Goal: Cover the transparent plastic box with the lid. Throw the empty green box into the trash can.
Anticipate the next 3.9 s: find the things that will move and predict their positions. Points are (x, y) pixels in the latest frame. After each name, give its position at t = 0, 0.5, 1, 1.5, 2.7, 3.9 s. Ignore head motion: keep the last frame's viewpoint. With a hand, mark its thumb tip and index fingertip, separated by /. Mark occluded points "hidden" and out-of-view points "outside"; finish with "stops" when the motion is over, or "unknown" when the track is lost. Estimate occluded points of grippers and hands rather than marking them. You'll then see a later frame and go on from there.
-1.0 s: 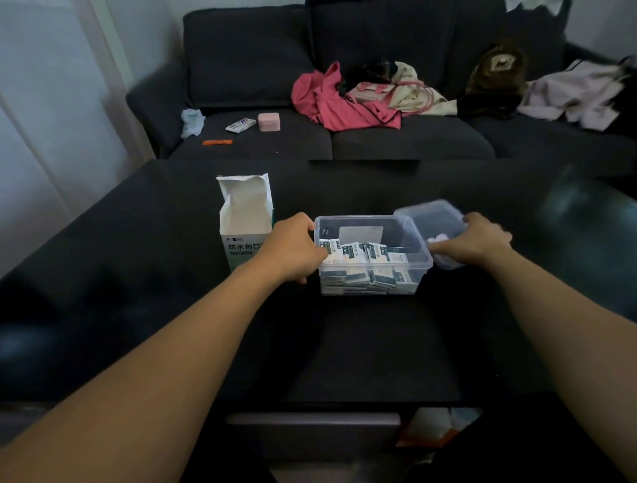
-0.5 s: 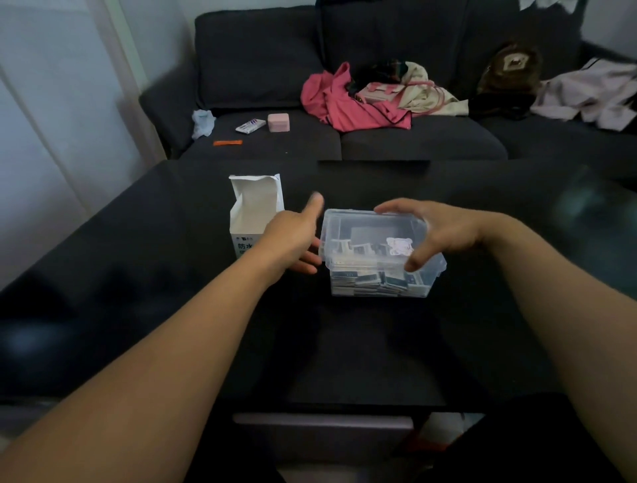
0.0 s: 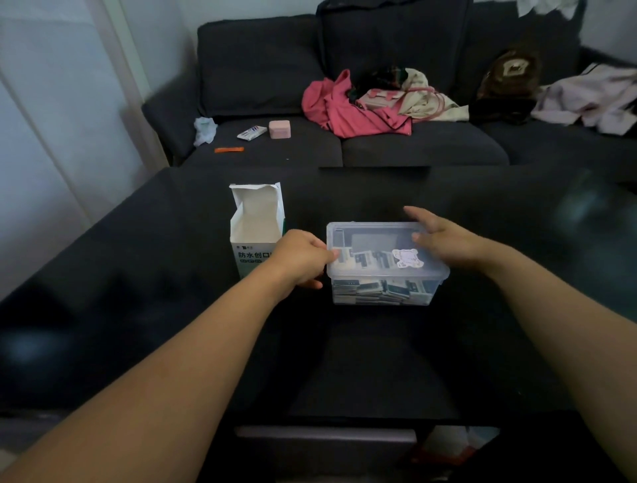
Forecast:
transparent plastic lid: (385, 250) (387, 249) (384, 249) (360, 254) (360, 254) hidden
green and white cardboard box: (257, 232) (257, 232) (257, 232) (257, 232) (252, 242) outside
left hand: (338, 250)/(333, 255) (330, 251)/(322, 261) (327, 243)/(325, 251) (301, 222)/(288, 252) (239, 240)/(211, 205) outside
right hand: (408, 236)/(404, 209) (421, 240)/(437, 248) (429, 242)/(432, 244) (345, 207)/(354, 208) (264, 226)/(289, 213) outside

